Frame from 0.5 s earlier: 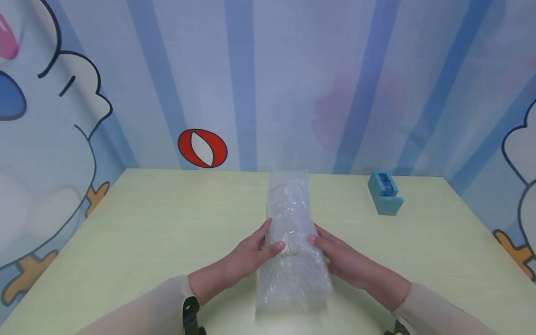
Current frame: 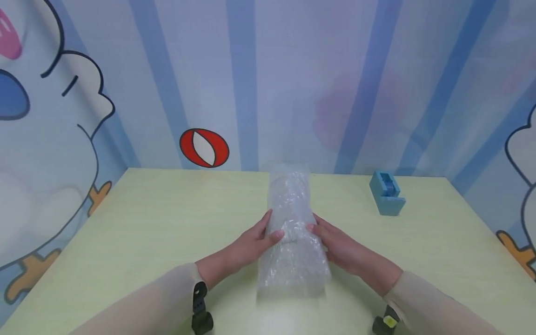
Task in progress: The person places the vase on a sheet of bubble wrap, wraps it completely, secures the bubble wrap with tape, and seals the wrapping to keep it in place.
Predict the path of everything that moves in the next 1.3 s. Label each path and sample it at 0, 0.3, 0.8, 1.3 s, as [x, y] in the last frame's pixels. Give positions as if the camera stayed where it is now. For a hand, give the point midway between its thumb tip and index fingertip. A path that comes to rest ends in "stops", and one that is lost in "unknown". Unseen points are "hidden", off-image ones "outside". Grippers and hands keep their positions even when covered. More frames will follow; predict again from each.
bubble-wrapped vase: [291, 226] [291, 222] [290, 213] [292, 207]
left hand: [278, 215] [278, 211] [277, 203] [278, 198]
right hand: [301, 213] [301, 209] [299, 200] [299, 196]

